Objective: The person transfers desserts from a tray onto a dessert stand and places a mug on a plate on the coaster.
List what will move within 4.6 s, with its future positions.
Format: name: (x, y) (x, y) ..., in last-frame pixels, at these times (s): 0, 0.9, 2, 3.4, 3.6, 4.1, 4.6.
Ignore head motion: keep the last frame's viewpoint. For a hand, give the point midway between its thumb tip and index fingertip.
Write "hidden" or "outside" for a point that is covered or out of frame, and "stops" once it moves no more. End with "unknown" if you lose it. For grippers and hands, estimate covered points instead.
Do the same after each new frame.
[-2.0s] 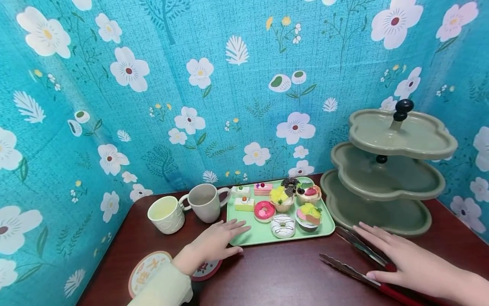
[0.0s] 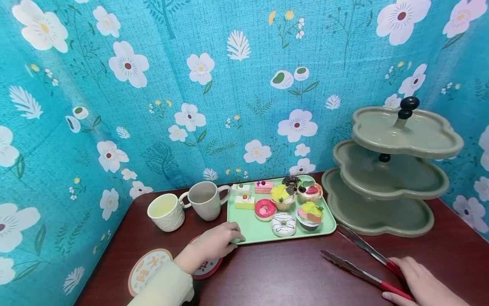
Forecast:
red-handled metal tongs: (376, 268) (378, 263) (356, 238) (344, 230) stops
right hand: (388, 279) (393, 272) (369, 248) (355, 238) (355, 239) (353, 238) (357, 236)

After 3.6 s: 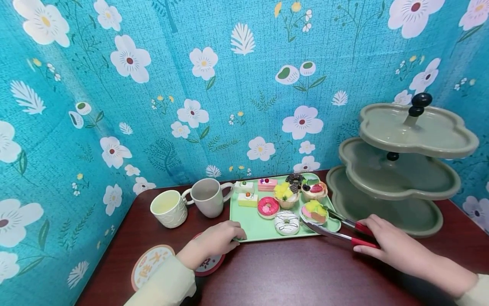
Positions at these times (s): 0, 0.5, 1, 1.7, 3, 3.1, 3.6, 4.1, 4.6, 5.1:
red-handled metal tongs: (350, 231) (349, 231) (353, 230) (353, 229) (376, 227) (378, 226) (387, 219) (391, 215) (387, 212) (385, 211)
cupcake with pink and yellow topping: (314, 214) (314, 214) (314, 214) (315, 213) (333, 205) (336, 204) (346, 198) (353, 194) stops
right hand: (360, 239) (359, 239) (363, 237) (365, 238) (391, 235) (394, 234) (404, 228) (407, 223) (402, 222) (400, 221)

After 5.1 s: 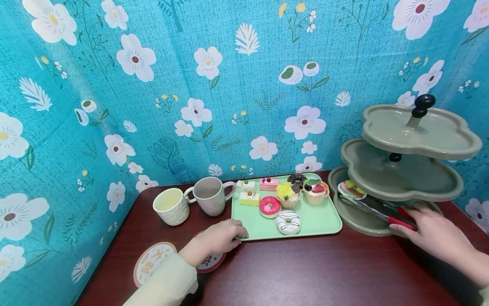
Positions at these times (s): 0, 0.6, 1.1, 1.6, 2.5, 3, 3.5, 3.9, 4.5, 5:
red-handled metal tongs: (387, 212) (387, 213) (398, 221) (408, 230) (398, 237) (375, 226) (364, 221) (358, 217) (348, 211) (346, 209)
right hand: (401, 222) (405, 223) (414, 227) (429, 240) (413, 248) (390, 236) (377, 230) (370, 226) (362, 220) (359, 219)

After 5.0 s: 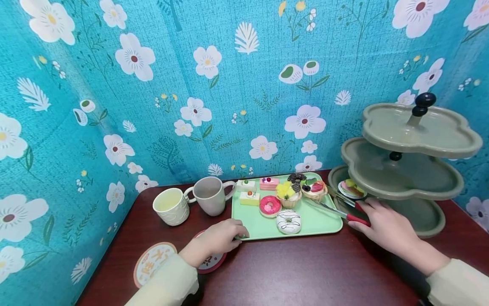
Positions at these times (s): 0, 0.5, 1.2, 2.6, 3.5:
red-handled metal tongs: (346, 208) (346, 208) (349, 210) (375, 222) (406, 233)
berry fruit tart: (314, 190) (314, 190) (317, 191) (337, 197) (362, 205)
right hand: (360, 218) (358, 217) (363, 219) (392, 231) (425, 243)

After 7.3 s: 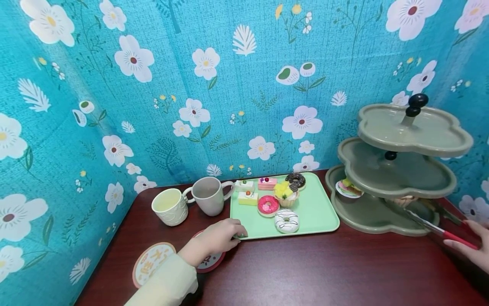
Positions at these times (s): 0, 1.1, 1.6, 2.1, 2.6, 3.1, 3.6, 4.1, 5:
red-handled metal tongs: hidden hidden hidden hidden (394, 233) (367, 222) (348, 215) (333, 212) (317, 208)

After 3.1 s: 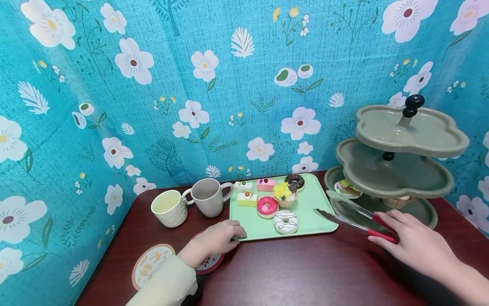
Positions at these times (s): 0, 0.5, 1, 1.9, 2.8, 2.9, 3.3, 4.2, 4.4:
red-handled metal tongs: (365, 222) (346, 216) (331, 213) (316, 208) (317, 209) (318, 209) (323, 209) (346, 214) (353, 216)
yellow-topped tart: (285, 195) (285, 195) (285, 195) (285, 193) (286, 194) (287, 193) (290, 192) (309, 193) (316, 194)
right hand: (379, 230) (357, 222) (342, 217) (327, 214) (328, 214) (329, 214) (334, 213) (357, 220) (364, 223)

